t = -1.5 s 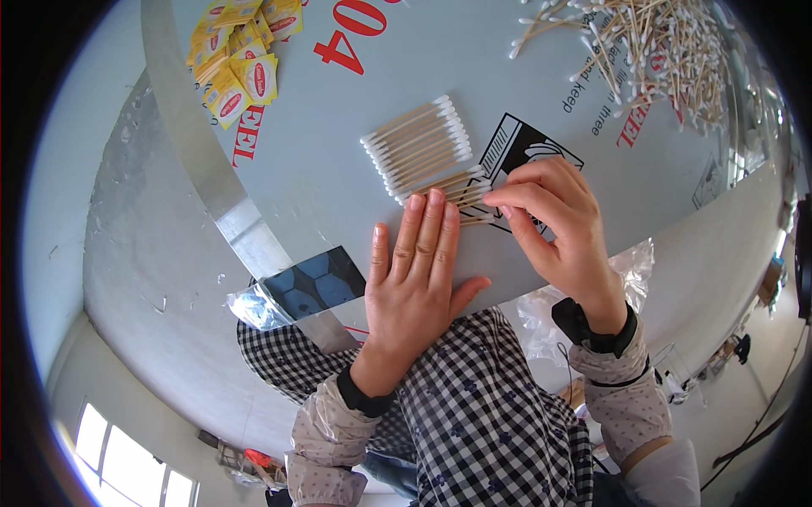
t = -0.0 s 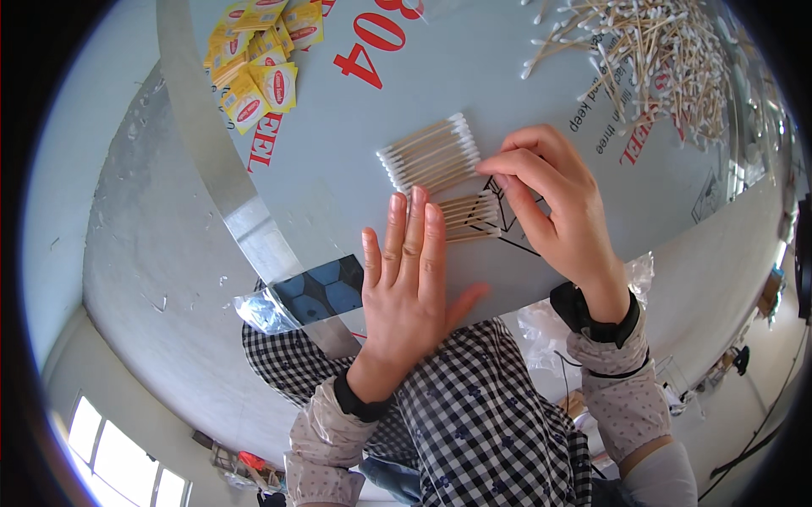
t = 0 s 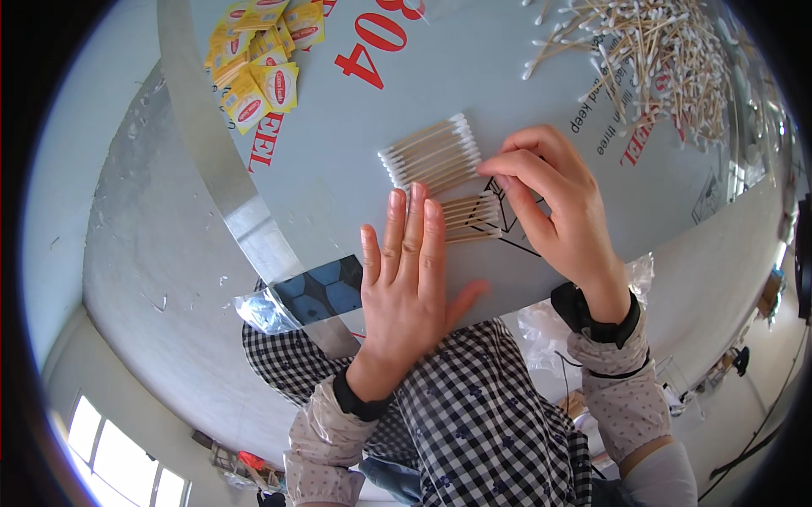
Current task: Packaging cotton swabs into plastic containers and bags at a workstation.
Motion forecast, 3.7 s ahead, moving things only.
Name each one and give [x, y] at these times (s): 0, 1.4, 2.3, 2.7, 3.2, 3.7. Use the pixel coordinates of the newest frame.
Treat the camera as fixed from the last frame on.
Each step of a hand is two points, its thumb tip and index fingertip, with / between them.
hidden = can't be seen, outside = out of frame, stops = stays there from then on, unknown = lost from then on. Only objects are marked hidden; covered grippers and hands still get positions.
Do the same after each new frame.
row of cotton swabs: [457, 218] [455, 208] [458, 205] [452, 202] [459, 207] [460, 211]
single cotton swab: hidden hidden hidden [476, 203] [582, 190] hidden
right hand: [506, 178]/[498, 170] [499, 158]/[486, 158] [531, 197]/[531, 186] [502, 208]/[510, 201] [606, 215]/[624, 202] [649, 293]/[656, 283]

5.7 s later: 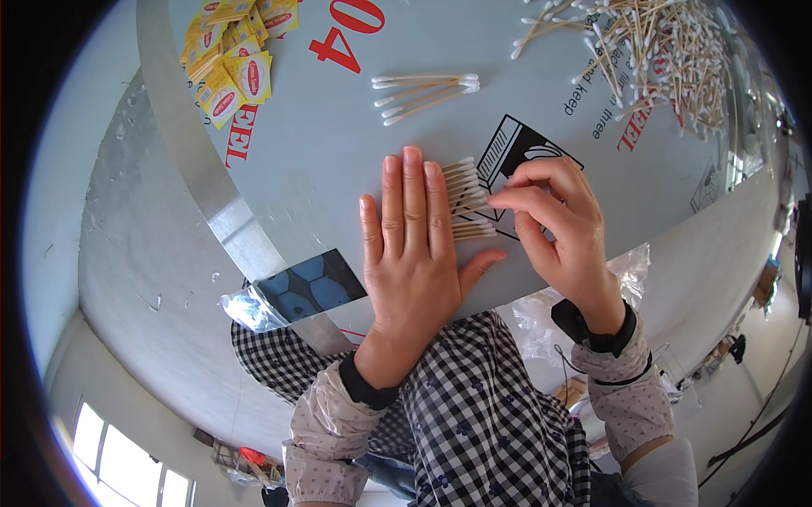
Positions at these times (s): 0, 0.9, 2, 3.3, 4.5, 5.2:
left hand: [501, 251]/[424, 162] [502, 248]/[428, 162] [500, 245]/[427, 162] [406, 170]/[403, 161] [297, 340]/[290, 241] [280, 398]/[287, 363]
right hand: [520, 209]/[504, 199] [507, 188]/[491, 179] [504, 206]/[508, 194] [658, 277]/[663, 269] [522, 201]/[508, 162] outside

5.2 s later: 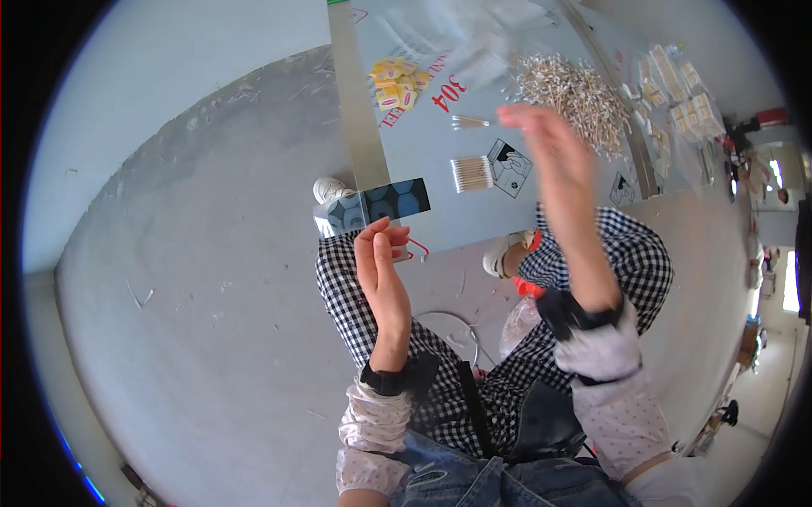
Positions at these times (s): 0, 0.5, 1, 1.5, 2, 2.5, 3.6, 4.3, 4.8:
row of cotton swabs: [472, 174] [477, 178] [425, 199] [407, 197] [414, 200] [411, 200] [393, 205] [381, 208] [372, 210]
small clear plastic bag: [340, 215] [340, 215] [340, 215] [340, 215] [340, 215] [340, 215] [364, 214] stops
left hand: [375, 234]/[385, 221] [398, 210]/[407, 204] [367, 203]/[374, 189] [387, 194]/[387, 170] [351, 201]/[366, 173] [330, 203]/[321, 184] [372, 231]/[371, 191] stops
right hand: [533, 125]/[514, 122] [481, 150]/[487, 148] [435, 173]/[428, 156] [414, 174]/[407, 150] [419, 173]/[407, 146] [415, 174]/[402, 147] [399, 178]/[385, 151] [382, 177]/[372, 149] [379, 185]/[374, 153]

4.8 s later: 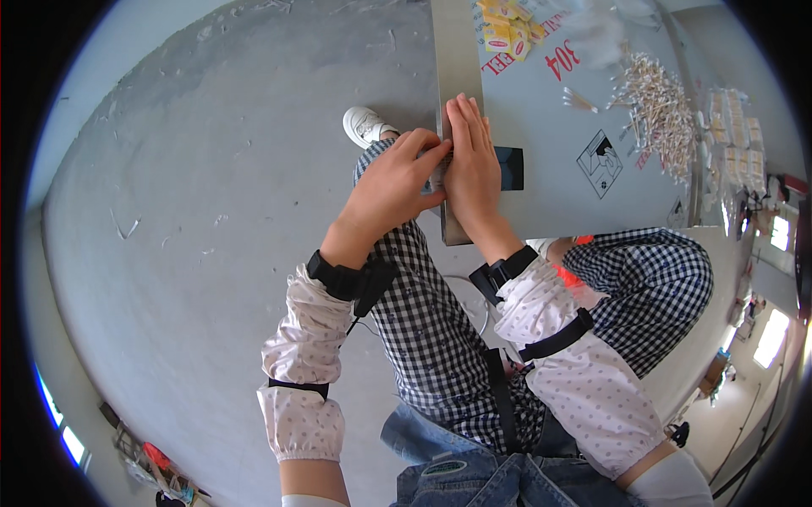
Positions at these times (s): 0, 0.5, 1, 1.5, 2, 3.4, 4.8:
small clear plastic bag: [429, 175] [437, 171] [414, 176] [411, 176] [410, 176] [435, 171] [432, 171]
yellow paper label: hidden hidden hidden [489, 42] [504, 36] [481, 194] [467, 173]
left hand: [435, 193]/[448, 144] [447, 202]/[459, 146] [496, 218]/[453, 157] [499, 218]/[450, 160] [500, 213]/[453, 157] [428, 160]/[417, 161] [431, 160]/[420, 162]
right hand: [450, 139]/[455, 101] [482, 138]/[485, 99] [531, 66]/[534, 43] [490, 48]/[496, 30] [500, 48]/[502, 36] [481, 189]/[469, 164] [475, 168]/[482, 156]

